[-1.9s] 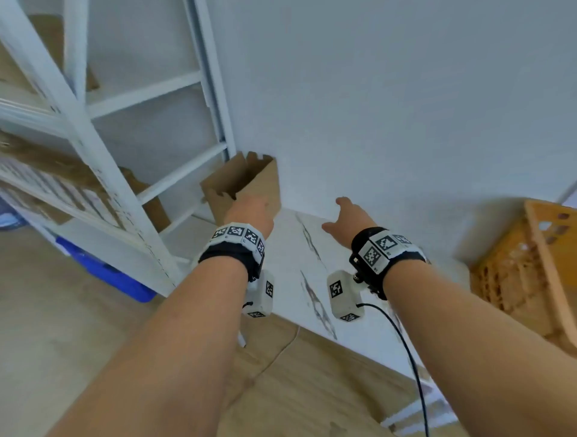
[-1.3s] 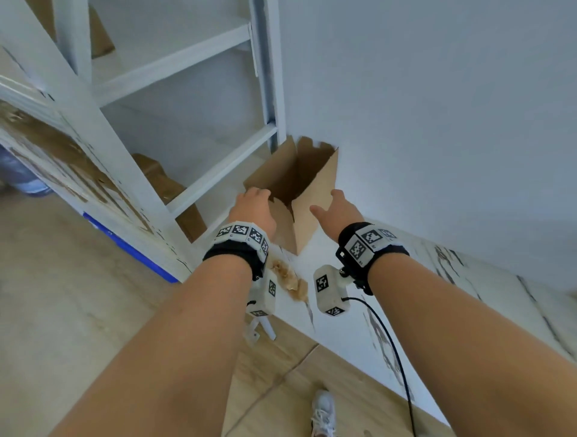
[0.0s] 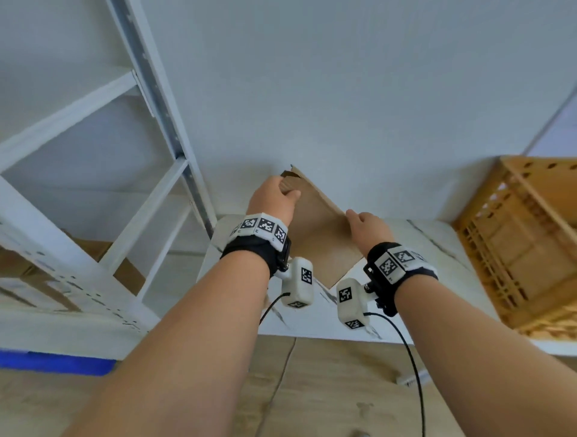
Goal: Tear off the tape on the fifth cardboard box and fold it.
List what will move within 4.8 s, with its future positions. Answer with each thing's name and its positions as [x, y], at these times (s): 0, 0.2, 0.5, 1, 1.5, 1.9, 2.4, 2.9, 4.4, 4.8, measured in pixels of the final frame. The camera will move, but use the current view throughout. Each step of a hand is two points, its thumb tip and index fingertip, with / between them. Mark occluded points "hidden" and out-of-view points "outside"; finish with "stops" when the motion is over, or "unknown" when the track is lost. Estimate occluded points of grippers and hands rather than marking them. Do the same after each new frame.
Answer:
brown cardboard box: [316, 227] [346, 226] [368, 246] [369, 246] [362, 246] stops
left hand: [296, 187]/[289, 186] [316, 190]/[312, 201] [317, 222]/[308, 223] [376, 226]/[372, 214] [383, 225]/[381, 210] stops
right hand: [351, 211]/[351, 230] [391, 212]/[394, 211] [419, 230]/[414, 208] [416, 229]/[409, 216] [413, 231]/[407, 228] [411, 233]/[407, 231] [411, 235]/[405, 231] [409, 234]/[407, 228] [412, 227]/[403, 232] [422, 231]/[413, 231]

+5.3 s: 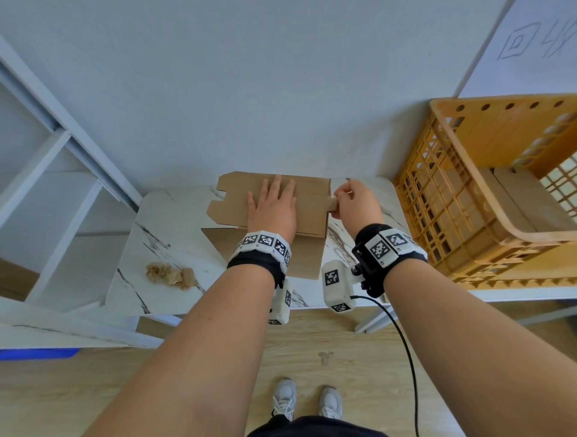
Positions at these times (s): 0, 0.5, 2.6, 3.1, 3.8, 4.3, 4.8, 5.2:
brown cardboard box: [273, 219] [274, 219] [266, 207] [266, 206] [267, 210] [267, 209] [293, 208] [274, 206]
strip of brown tape: [332, 205] [325, 206] [328, 215] [326, 216] [325, 224] [323, 212] [301, 167] [264, 181]
left hand: [291, 195]/[291, 179] [294, 195]/[295, 180] [326, 205]/[320, 179] [322, 207]/[319, 178] [323, 207]/[318, 177] [325, 202]/[310, 167] [296, 159]/[280, 141] [250, 169]/[249, 157]
right hand: [341, 192]/[336, 191] [322, 203]/[331, 202] [327, 219]/[328, 224] [329, 223]/[329, 226] [333, 238]/[328, 238] [336, 213]/[330, 210] [316, 167]/[306, 162] [274, 184]/[283, 181]

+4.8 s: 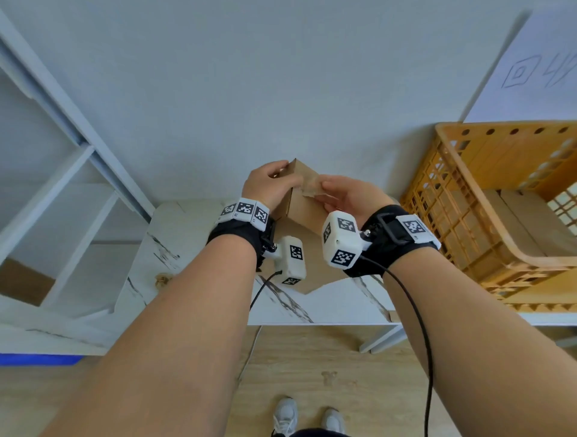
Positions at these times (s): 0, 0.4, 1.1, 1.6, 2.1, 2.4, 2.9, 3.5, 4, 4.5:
brown cardboard box: [302, 225] [288, 222] [280, 235] [282, 234] [283, 236] [287, 237] [290, 237] [286, 236] [288, 236] [281, 236]
strip of brown tape: [312, 187] [276, 198] [264, 213] [262, 220] [292, 211] [302, 213] [292, 213] [314, 211] [339, 213] [329, 216]
left hand: [307, 179]/[292, 160] [263, 186]/[262, 175] [223, 208]/[228, 215] [234, 208]/[228, 212] [234, 208]/[224, 212] [235, 208]/[227, 200] [270, 210]/[269, 198] [265, 211]/[268, 198] [265, 217]/[278, 197] [304, 211]/[308, 197]
right hand: [326, 187]/[317, 182] [285, 201]/[294, 199] [289, 204]/[282, 207] [274, 212]/[273, 216] [318, 193]/[321, 196] [339, 204]/[323, 202] [293, 205]/[312, 188] [332, 205]/[323, 206] [370, 206]/[354, 199] [341, 210]/[337, 208]

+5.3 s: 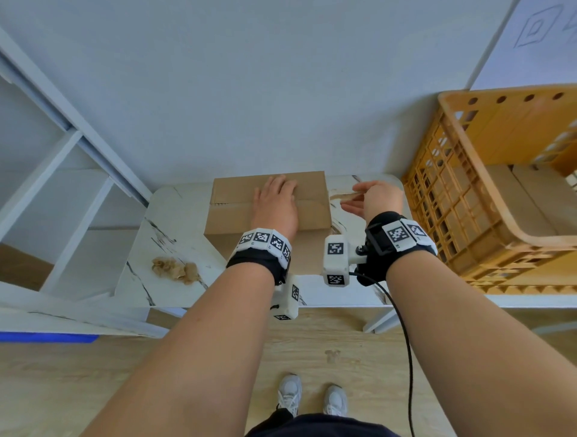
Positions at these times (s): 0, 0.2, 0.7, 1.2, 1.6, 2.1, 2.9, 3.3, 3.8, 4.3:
brown cardboard box: [270, 219] [271, 217] [269, 213] [268, 214] [270, 213] [260, 213] stops
strip of brown tape: [342, 196] [339, 194] [332, 205] [333, 201] [353, 190] [338, 163] [202, 171] [121, 209] [151, 254] [169, 266]
left hand: [288, 194]/[294, 179] [298, 187]/[296, 181] [303, 192]/[329, 169] [302, 193]/[329, 169] [304, 186]/[312, 176] [331, 158]/[330, 153] [197, 170]/[197, 165] [90, 204]/[99, 199] [132, 251]/[136, 247] [155, 266]/[163, 264]
right hand: [363, 199]/[354, 192] [349, 180]/[347, 193] [336, 206]/[342, 199] [339, 198]/[338, 200] [365, 183]/[363, 186] [350, 156]/[353, 167] [203, 137]/[215, 168] [128, 191]/[150, 189] [165, 242]/[169, 243] [181, 261]/[178, 265]

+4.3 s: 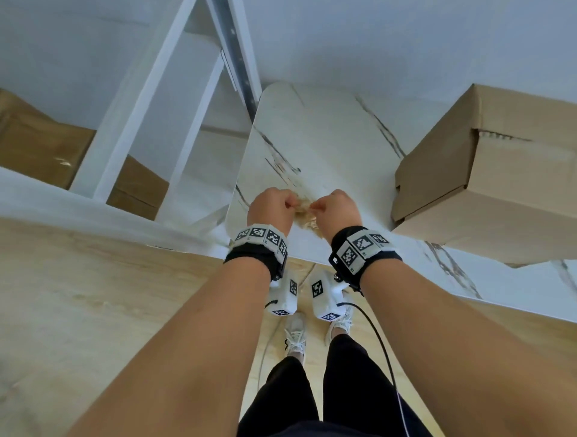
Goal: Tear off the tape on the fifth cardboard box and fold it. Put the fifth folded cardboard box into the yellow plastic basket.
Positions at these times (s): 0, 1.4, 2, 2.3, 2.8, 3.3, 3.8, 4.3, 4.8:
brown cardboard box: [496, 176] [496, 176] [554, 186] [540, 183] outside outside outside outside outside
left hand: [288, 205]/[297, 204] [311, 133]/[335, 125] [528, 152]/[512, 126] [536, 173]/[484, 149] outside outside/[574, 136] [576, 170]/outside outside outside
right hand: [321, 206]/[311, 208] [446, 154]/[411, 140] outside outside outside outside outside outside outside

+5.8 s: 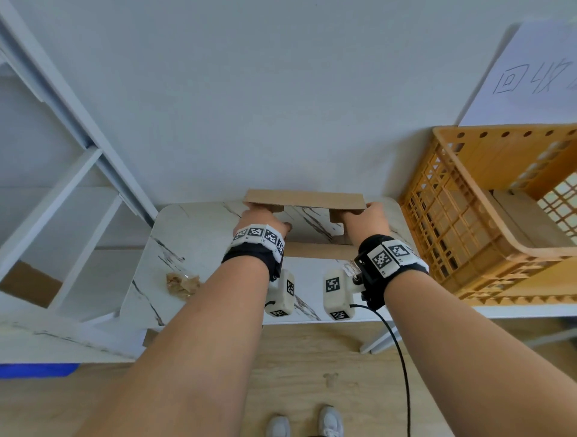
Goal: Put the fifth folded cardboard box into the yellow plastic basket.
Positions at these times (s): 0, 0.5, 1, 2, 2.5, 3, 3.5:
brown cardboard box: [307, 222] [307, 226] [290, 215] [302, 254] stops
left hand: [290, 224]/[274, 212] [267, 226]/[263, 227] [250, 221]/[256, 217] [283, 285]/[293, 262] [281, 268]/[278, 259] [270, 269]/[239, 254] [259, 255]/[232, 256]
right hand: [344, 212]/[360, 207] [333, 235]/[359, 215] [357, 233]/[348, 219] [349, 286]/[336, 263] [338, 275]/[322, 263] [328, 280]/[360, 258] [355, 269]/[377, 251]

